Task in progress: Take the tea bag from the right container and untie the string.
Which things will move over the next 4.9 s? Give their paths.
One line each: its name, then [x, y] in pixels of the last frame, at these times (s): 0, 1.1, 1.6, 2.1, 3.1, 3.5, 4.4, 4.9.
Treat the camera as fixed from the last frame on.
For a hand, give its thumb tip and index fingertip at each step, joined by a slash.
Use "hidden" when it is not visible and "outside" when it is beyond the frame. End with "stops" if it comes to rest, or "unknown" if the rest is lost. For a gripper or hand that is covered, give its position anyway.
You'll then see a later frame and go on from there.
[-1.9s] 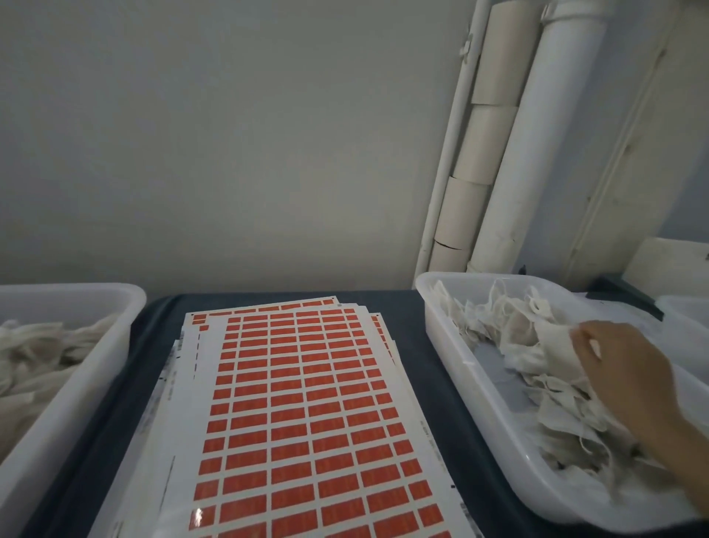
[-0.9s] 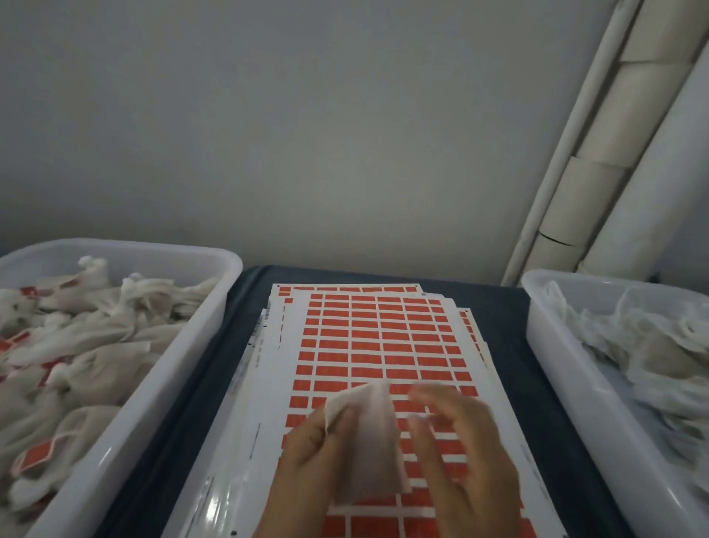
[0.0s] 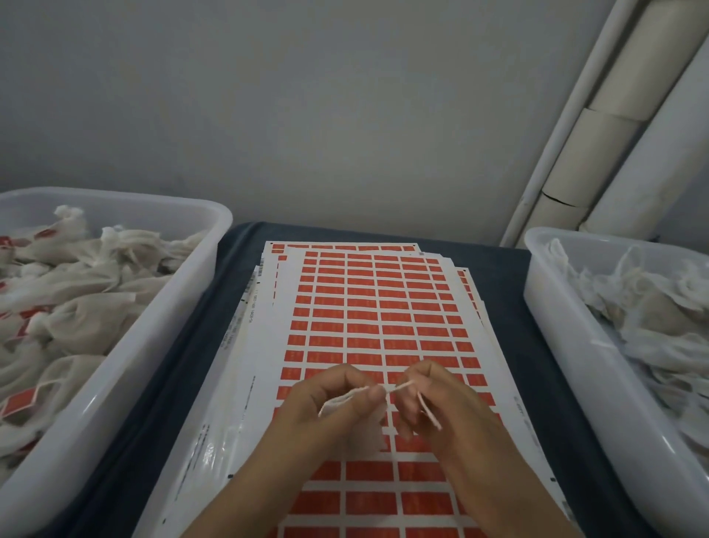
white tea bag with string: [361, 433] [328, 368] [379, 431] [402, 440] [397, 431] [404, 416] [388, 435] [333, 443]
left hand: [374, 387]/[387, 383] [317, 347]/[344, 388] [393, 409]/[383, 451] [394, 409]/[398, 405] [377, 390]/[374, 355] [411, 421]/[404, 402] [298, 341]/[303, 354] [451, 458]/[420, 416]
right hand: [405, 365]/[397, 384] [392, 386]/[389, 402] [383, 390]/[373, 387] [395, 390]/[381, 393] [394, 385]/[356, 381] [400, 383]/[369, 386] [376, 394]/[369, 359] [539, 494]/[546, 466]

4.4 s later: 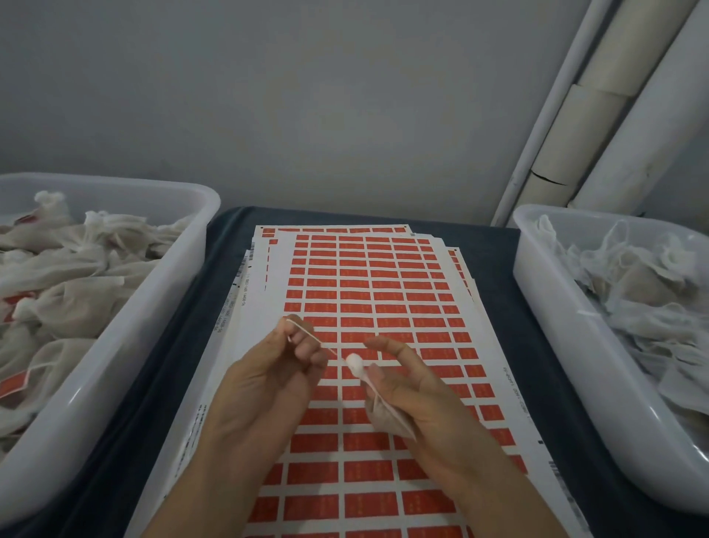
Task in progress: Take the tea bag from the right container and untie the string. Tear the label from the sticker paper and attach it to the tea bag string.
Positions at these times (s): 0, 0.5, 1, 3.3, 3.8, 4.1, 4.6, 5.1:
white tea bag with string: [382, 405] [329, 414] [352, 431] hidden hidden hidden hidden [361, 466]
red sticker label: hidden hidden hidden [412, 350] [423, 354] [443, 342] [477, 323] [406, 401]
sheet of red stickers: [363, 329] [363, 329] [363, 345] stops
left hand: [292, 319]/[296, 330] [443, 423]/[413, 385] [482, 520]/[498, 456] unknown
right hand: [370, 366]/[363, 334] [527, 454]/[534, 428] outside/[525, 469] [376, 420]/[392, 374] [378, 438]/[399, 366] unknown

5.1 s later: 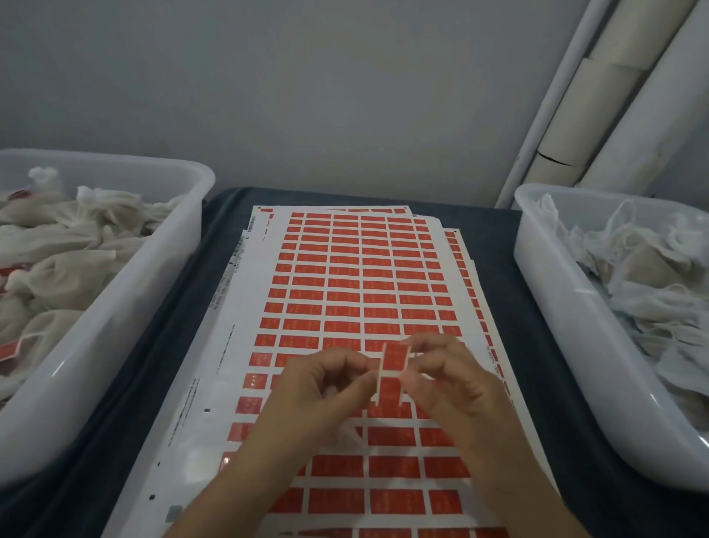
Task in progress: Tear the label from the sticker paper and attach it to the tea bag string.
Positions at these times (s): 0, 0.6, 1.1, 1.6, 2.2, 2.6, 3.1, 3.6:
white tea bag with string: [346, 435] [339, 437] [346, 433] [340, 429] [345, 435] [349, 436] [348, 407] hidden
red sticker label: [392, 373] [396, 376] [396, 381] [383, 365] [389, 368] [394, 374] [403, 367] [405, 382]
left hand: [386, 380]/[392, 384] [382, 365]/[391, 393] [395, 383]/[397, 383] [380, 373]/[384, 370] [386, 380]/[388, 378] [388, 381]/[391, 377] [422, 405]/[401, 335] [412, 400]/[410, 375]
right hand: [410, 379]/[386, 370] [407, 385]/[402, 386] [403, 390]/[402, 386] [446, 346]/[443, 324] [404, 391]/[393, 379] [419, 377]/[401, 375] [422, 369]/[404, 376] [425, 374]/[419, 375]

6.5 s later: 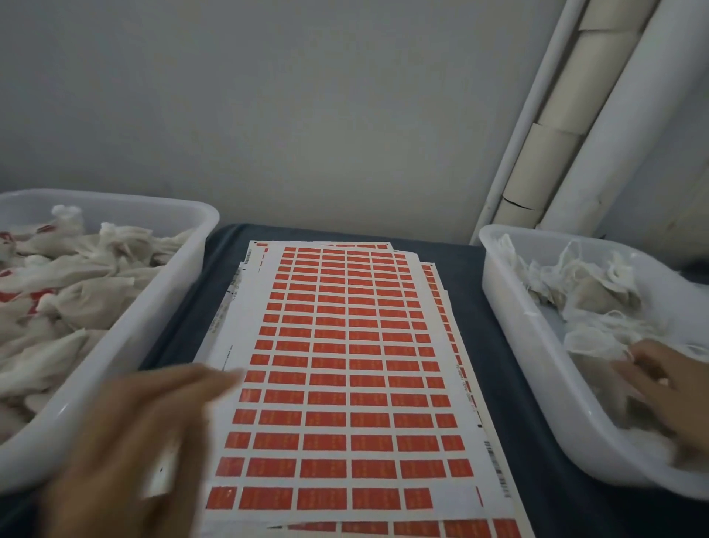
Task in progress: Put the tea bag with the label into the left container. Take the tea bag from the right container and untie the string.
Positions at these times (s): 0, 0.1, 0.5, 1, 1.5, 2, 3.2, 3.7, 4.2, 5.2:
white tea bag with string: [604, 355] [609, 359] [622, 337] [336, 413] [330, 412] [337, 418] [350, 408] [366, 435] [351, 430] [367, 416]

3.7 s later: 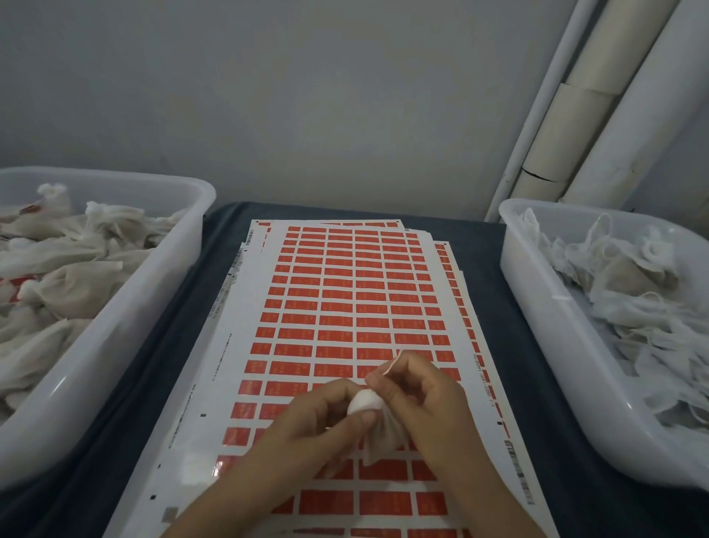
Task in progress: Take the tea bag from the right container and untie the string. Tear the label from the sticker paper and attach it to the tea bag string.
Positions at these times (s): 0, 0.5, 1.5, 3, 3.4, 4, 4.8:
white tea bag with string: [377, 425] [361, 421] [377, 406] [364, 407] [320, 416] [328, 421] [330, 415]
left hand: [377, 416]/[381, 403] [366, 406]/[372, 393] [356, 376]/[356, 352] [312, 334]/[330, 336] [426, 463]/[416, 407] [464, 450]/[462, 431] [450, 457]/[461, 440]
right hand: [370, 374]/[373, 370] [368, 387]/[351, 382] [381, 374]/[349, 371] [407, 350]/[388, 336] [478, 458]/[485, 426] [461, 463]/[459, 443] [444, 462]/[454, 430]

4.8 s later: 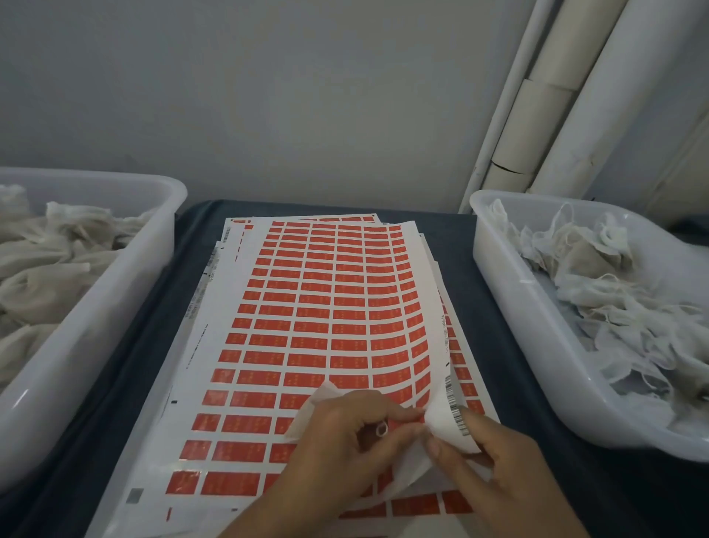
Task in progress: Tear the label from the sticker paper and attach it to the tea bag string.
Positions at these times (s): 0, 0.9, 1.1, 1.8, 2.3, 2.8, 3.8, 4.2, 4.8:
red sticker label: hidden [387, 386] [373, 374] [369, 288] [373, 291] [411, 276] [361, 364] [362, 364] [354, 364]
left hand: [427, 435]/[437, 419] [380, 386]/[386, 381] [384, 387]/[393, 372] [361, 390]/[353, 316] [357, 364]/[367, 336] [335, 359]/[338, 359] [346, 358]/[352, 365] [351, 365]/[354, 371] [345, 366]/[352, 375]
right hand: [422, 441]/[431, 410] [441, 377]/[421, 399] [373, 344]/[372, 368] [324, 382]/[361, 299] [347, 377]/[370, 304] [385, 337]/[404, 289] [373, 360]/[364, 354] [374, 362]/[366, 357] [371, 355]/[352, 359]

